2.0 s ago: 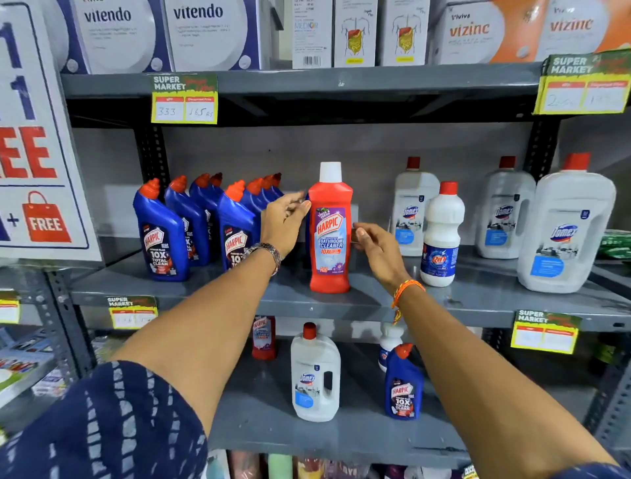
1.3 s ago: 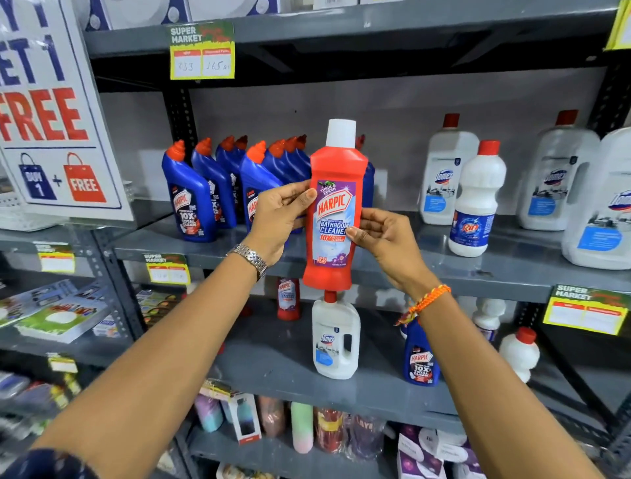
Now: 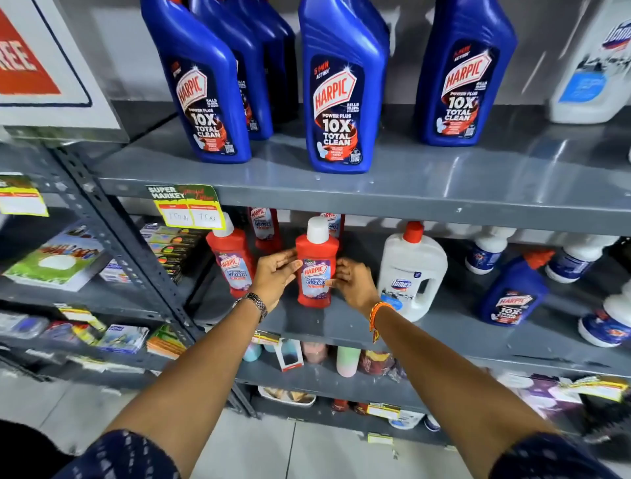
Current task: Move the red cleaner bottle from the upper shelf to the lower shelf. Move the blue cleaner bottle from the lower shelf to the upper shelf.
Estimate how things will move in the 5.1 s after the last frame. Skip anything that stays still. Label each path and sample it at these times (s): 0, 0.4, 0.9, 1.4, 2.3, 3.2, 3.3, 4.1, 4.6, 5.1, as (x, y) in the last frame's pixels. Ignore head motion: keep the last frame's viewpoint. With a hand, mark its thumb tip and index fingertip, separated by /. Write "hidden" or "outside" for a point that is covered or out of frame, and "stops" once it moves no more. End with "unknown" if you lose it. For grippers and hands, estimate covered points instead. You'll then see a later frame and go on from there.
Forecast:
blue Harpic cleaner bottle: (515, 290) (515, 290) (515, 290) (515, 290) (508, 291) (576, 219) (589, 181) (490, 85) (486, 85) (481, 90)
left hand: (299, 266)/(300, 257) (300, 271)/(300, 261) (304, 274)/(301, 262) (397, 337)/(399, 332) (485, 324)/(478, 301) (505, 286)/(498, 245) (510, 251)/(504, 202) (447, 154)/(438, 116) (440, 153)/(430, 115) (482, 125)/(468, 99)
right hand: (337, 276)/(331, 274) (335, 288)/(333, 275) (340, 293)/(340, 273) (488, 345)/(485, 331) (526, 311)/(526, 289) outside outside (526, 86)/(537, 46) (523, 81)/(536, 44) (610, 78)/(618, 41)

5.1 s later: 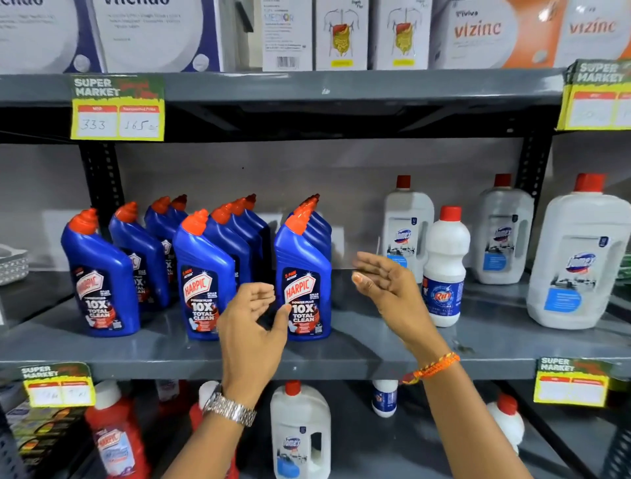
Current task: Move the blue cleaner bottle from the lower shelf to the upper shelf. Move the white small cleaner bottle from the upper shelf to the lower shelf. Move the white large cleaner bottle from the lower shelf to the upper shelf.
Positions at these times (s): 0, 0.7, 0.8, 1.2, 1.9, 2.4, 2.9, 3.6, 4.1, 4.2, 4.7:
small white Rin bottle with red cap: (445, 269) (445, 267) (444, 265) (471, 281) (444, 464) (406, 443) (402, 433) (410, 432) stops
large white Domex cleaner bottle: (300, 435) (300, 435) (300, 435) (300, 435) (300, 435) (300, 435) (300, 435) (300, 435) (301, 428) (301, 427) (301, 459)
left hand: (293, 307)/(280, 292) (446, 324)/(424, 268) (448, 324)/(429, 270) (488, 362)/(451, 286) outside/(429, 461) outside/(398, 449) (407, 473)/(401, 440) outside outside/(272, 448) outside/(278, 445) outside/(282, 469)
right hand: (363, 277)/(363, 257) (446, 246)/(459, 227) (442, 249)/(453, 230) (480, 266)/(480, 237) outside/(450, 424) (418, 452)/(412, 410) (414, 443)/(411, 404) (393, 433)/(399, 404) (316, 427)/(319, 397) (314, 425)/(317, 395) (320, 458)/(318, 420)

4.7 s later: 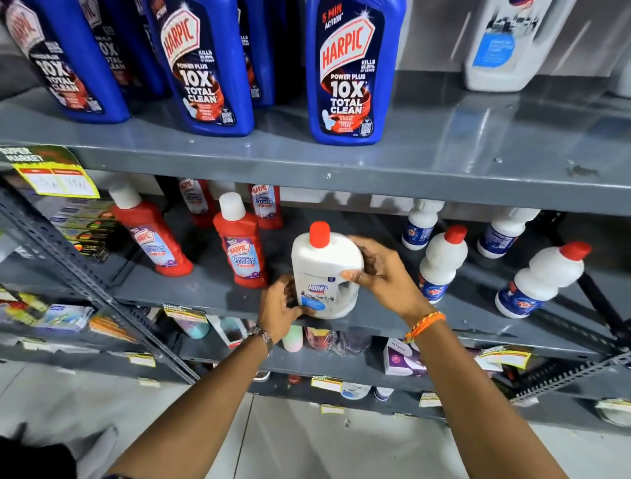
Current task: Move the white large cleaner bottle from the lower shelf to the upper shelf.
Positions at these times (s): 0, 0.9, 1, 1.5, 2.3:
large white Domex cleaner bottle: (326, 273) hidden hidden outside outside
left hand: (309, 313)/(307, 278) (511, 194)/(524, 92) (543, 156)/(566, 53) (528, 125)/(513, 70) (542, 119)/(525, 64)
right hand: (346, 274)/(347, 242) outside outside outside outside

